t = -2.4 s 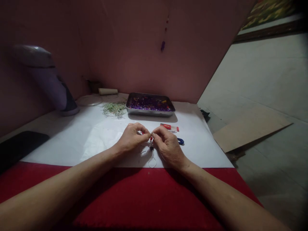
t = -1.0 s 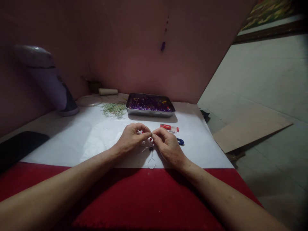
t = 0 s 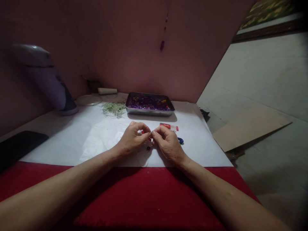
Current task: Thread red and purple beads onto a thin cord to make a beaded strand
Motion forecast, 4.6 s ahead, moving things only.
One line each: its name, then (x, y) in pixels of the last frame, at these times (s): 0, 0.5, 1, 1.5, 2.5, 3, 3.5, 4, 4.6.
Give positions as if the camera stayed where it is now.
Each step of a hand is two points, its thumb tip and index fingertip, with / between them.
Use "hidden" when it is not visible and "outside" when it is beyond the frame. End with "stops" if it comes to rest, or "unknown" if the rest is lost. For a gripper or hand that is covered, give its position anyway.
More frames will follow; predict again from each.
left hand: (151, 133)/(150, 136) (152, 134)/(150, 136) (153, 134)/(150, 134) (151, 133)/(150, 134) (152, 133)/(149, 133) (152, 135)/(150, 128) (150, 133)/(147, 127) (150, 133)/(146, 129) (150, 131)/(147, 130)

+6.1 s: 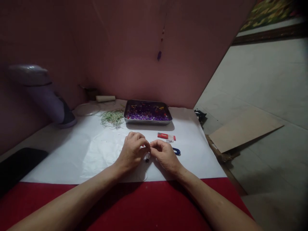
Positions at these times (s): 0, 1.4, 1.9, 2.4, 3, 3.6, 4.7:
right hand: (149, 148)/(149, 149) (150, 146)/(150, 147) (149, 145)/(152, 147) (150, 146)/(152, 147) (149, 146)/(151, 149) (149, 147)/(150, 149) (151, 142)/(152, 146)

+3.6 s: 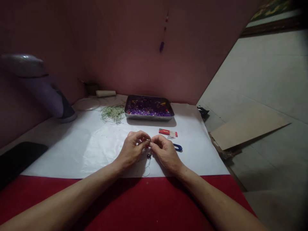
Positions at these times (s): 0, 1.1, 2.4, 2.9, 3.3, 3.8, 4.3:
left hand: (147, 141)/(149, 141) (150, 140)/(149, 142) (151, 140)/(148, 137) (153, 143)/(148, 136) (151, 142)/(147, 135) (151, 142)/(147, 135) (153, 142)/(150, 138)

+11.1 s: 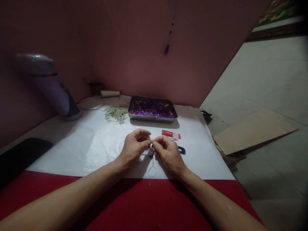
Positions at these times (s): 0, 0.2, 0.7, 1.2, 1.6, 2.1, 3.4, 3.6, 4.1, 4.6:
left hand: (154, 142)/(150, 135) (154, 142)/(150, 136) (153, 142)/(150, 135) (152, 143)/(152, 136) (154, 142)/(152, 138) (152, 141)/(153, 142) (153, 142)/(151, 139) stops

